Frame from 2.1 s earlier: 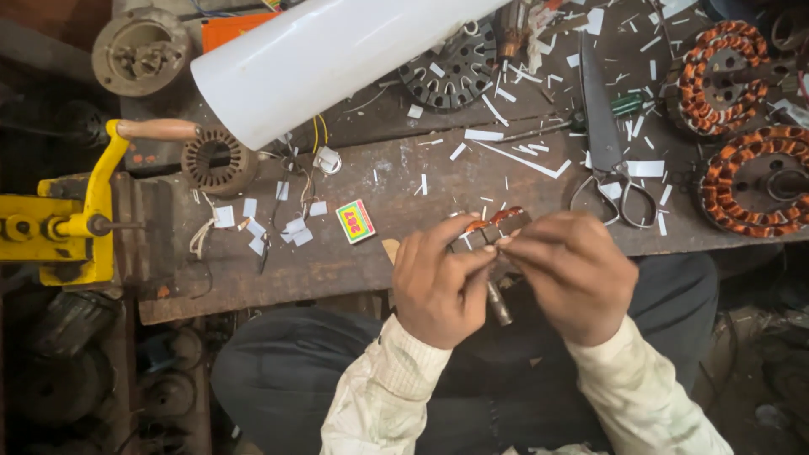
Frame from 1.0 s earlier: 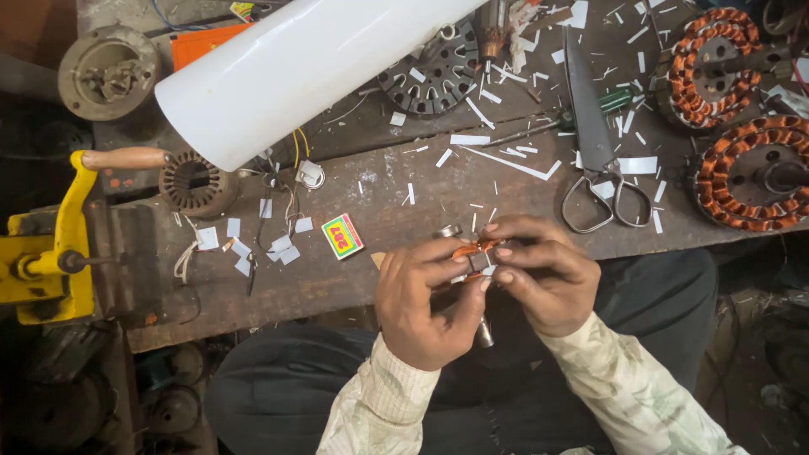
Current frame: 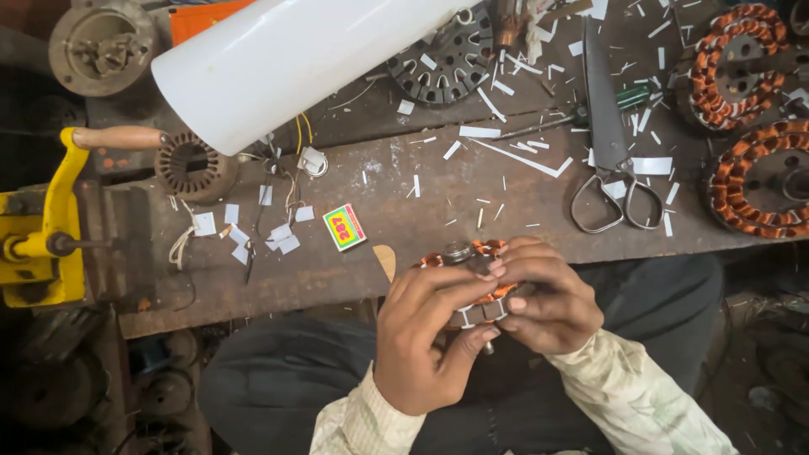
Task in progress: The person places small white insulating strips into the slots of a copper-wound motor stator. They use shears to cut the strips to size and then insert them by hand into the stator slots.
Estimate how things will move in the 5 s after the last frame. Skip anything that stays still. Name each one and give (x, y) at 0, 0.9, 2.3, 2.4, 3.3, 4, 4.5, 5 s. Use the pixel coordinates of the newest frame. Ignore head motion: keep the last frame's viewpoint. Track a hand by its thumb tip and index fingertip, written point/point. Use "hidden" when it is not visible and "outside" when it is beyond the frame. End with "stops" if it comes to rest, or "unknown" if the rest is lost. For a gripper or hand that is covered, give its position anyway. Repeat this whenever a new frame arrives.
copper-wound stator with shaft: (470, 286) (472, 284) (478, 245) (477, 245) (470, 225) (467, 223) (465, 212) (467, 203)
left hand: (495, 325)/(486, 282) (495, 319)/(492, 285) (469, 277)/(445, 239) (470, 276)/(446, 239) (462, 251)/(450, 250) (451, 249)/(456, 246) (457, 236)/(458, 235) (459, 198)/(447, 181)
right hand: (499, 328)/(517, 299) (498, 320)/(517, 295) (503, 259)/(503, 255) (503, 263)/(506, 258) (497, 244)/(502, 239) (493, 251)/(496, 242) (495, 237)/(500, 228) (494, 202)/(494, 170)

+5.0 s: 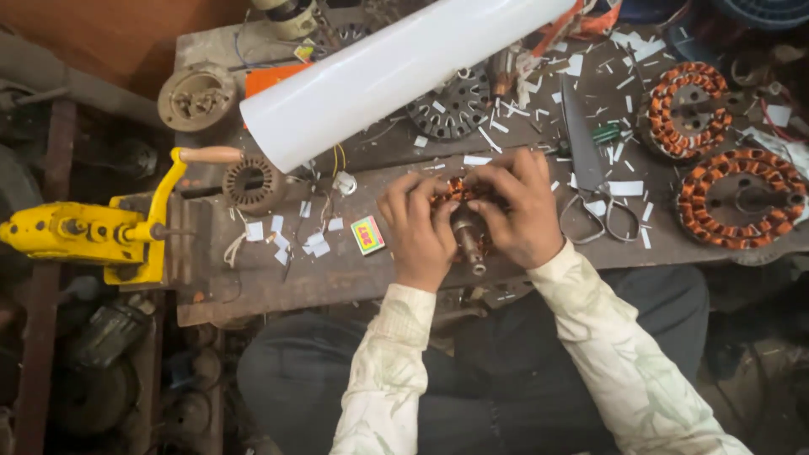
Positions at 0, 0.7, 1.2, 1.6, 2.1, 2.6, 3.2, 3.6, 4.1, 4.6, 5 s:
large metal shears: (588, 174) (588, 174) (588, 174) (588, 174) (600, 170) (681, 287) (582, 288) (580, 289) (576, 288) (580, 281) (583, 287)
long white insulating paper strip: (617, 188) (617, 188) (617, 188) (617, 188) (617, 188) (617, 188) (628, 216) (620, 229) (611, 231) (571, 221) (571, 221)
left hand: (451, 201)/(442, 186) (452, 202)/(446, 188) (450, 199)/(443, 184) (445, 203)/(429, 175) (566, 298)/(577, 298) (588, 182)/(564, 152) (577, 221)/(573, 210) (568, 231)/(568, 221) (564, 233)/(563, 220) (559, 226)/(559, 215) (574, 229)/(571, 210)
right hand: (478, 204)/(475, 176) (482, 207)/(484, 182) (473, 207)/(478, 177) (573, 198)/(594, 172) (603, 216)/(640, 174) (690, 349)/(648, 295) (567, 347)/(569, 298) (565, 352)/(560, 300) (555, 349)/(557, 298) (562, 339)/(561, 294) (574, 353)/(564, 298)

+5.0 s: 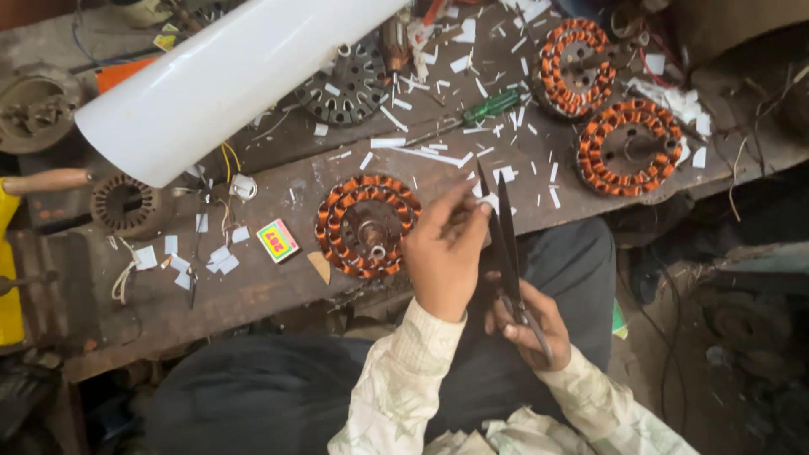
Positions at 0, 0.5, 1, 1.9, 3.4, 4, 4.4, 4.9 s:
large metal shears: (508, 263) (510, 266) (508, 272) (482, 153) (479, 147) stops
small white insulating piece: (488, 202) (486, 209) (487, 215) (394, 311) (424, 315) (439, 318) (432, 334) hidden
left hand: (484, 211)/(479, 191) (485, 217)/(482, 201) (485, 221)/(481, 208) (394, 315)/(389, 303) (418, 311)/(418, 310) (442, 336)/(425, 307) (420, 339)/(420, 333) (381, 324)/(381, 321)
right hand: (509, 333)/(492, 277) (501, 334)/(492, 280) (496, 330)/(492, 281) (488, 195)/(506, 166) (436, 322)/(439, 310) (463, 335)/(449, 315) (447, 358)/(441, 345) (433, 348)/(432, 336)

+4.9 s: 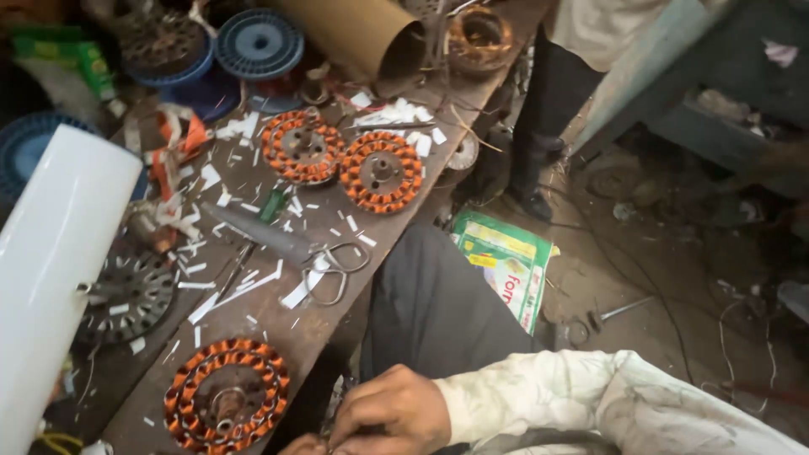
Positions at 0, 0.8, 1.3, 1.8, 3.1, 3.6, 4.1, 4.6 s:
copper-wound stator with shaft: (226, 396) (226, 396) (215, 392) (228, 408) (237, 423) stops
small white insulating piece: hidden hidden (225, 341) (264, 387) (269, 420) (261, 415) stops
left hand: (351, 435)/(350, 433) (219, 393)/(166, 397) (242, 388)/(185, 381) (256, 407)/(198, 413) (266, 430)/(236, 442) (275, 432)/(248, 431) (280, 428)/(252, 424) (276, 424)/(254, 427)
right hand: (351, 448)/(344, 439) (241, 308)/(233, 301) (242, 336)/(233, 335) (281, 379)/(261, 385) (291, 420)/(266, 423) (283, 409)/(254, 412) stops

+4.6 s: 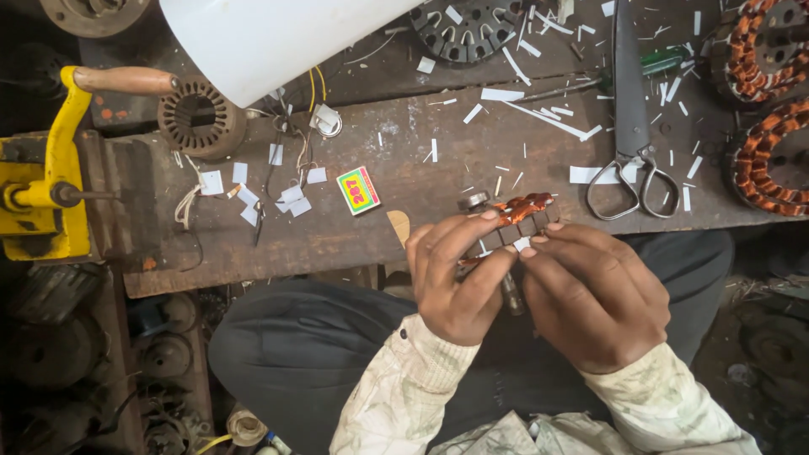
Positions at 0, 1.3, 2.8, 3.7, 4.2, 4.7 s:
copper-wound stator with shaft: (503, 227) (498, 227) (491, 252) stops
small white insulating piece: (521, 244) (518, 236) (527, 279) (518, 278) (519, 277) (516, 268)
left hand: (500, 253)/(509, 248) (513, 243)/(485, 235) (518, 297)/(513, 258) (511, 300)/(506, 266) (510, 299)/(512, 263) (506, 290)/(506, 253)
right hand: (536, 261)/(533, 248) (529, 236)/(538, 208) (528, 303)/(552, 273) (516, 299)/(538, 265) (511, 290)/(537, 264) (505, 287)/(536, 263)

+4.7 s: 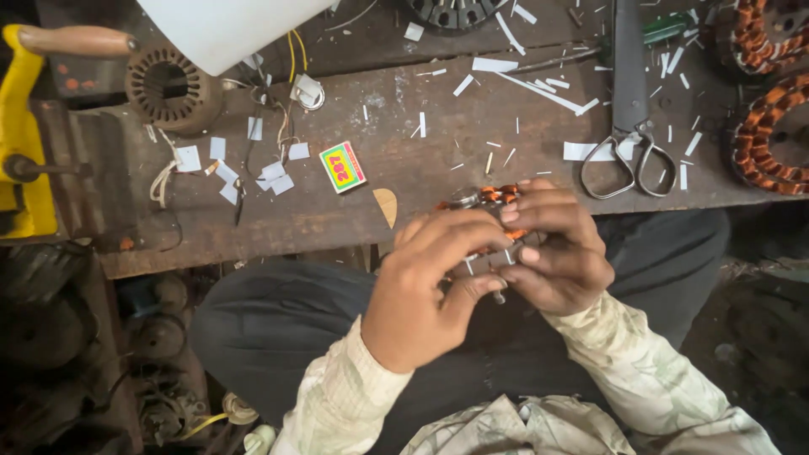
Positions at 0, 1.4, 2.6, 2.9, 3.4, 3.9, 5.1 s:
copper-wound stator with shaft: (483, 235) (451, 211) (444, 195) (441, 176) (400, 156) (424, 148) (451, 144)
left hand: (498, 280)/(498, 241) (454, 240)/(440, 189) (439, 213)/(442, 206) (438, 196)/(435, 190) (358, 138)/(344, 124) (405, 114)/(372, 98) (585, 240)/(606, 216)
right hand: (498, 276)/(531, 251) (482, 226)/(493, 214) (461, 205)/(476, 206) (446, 200)/(471, 183) (468, 171)/(471, 142) (493, 162)/(492, 133) (638, 152)/(676, 107)

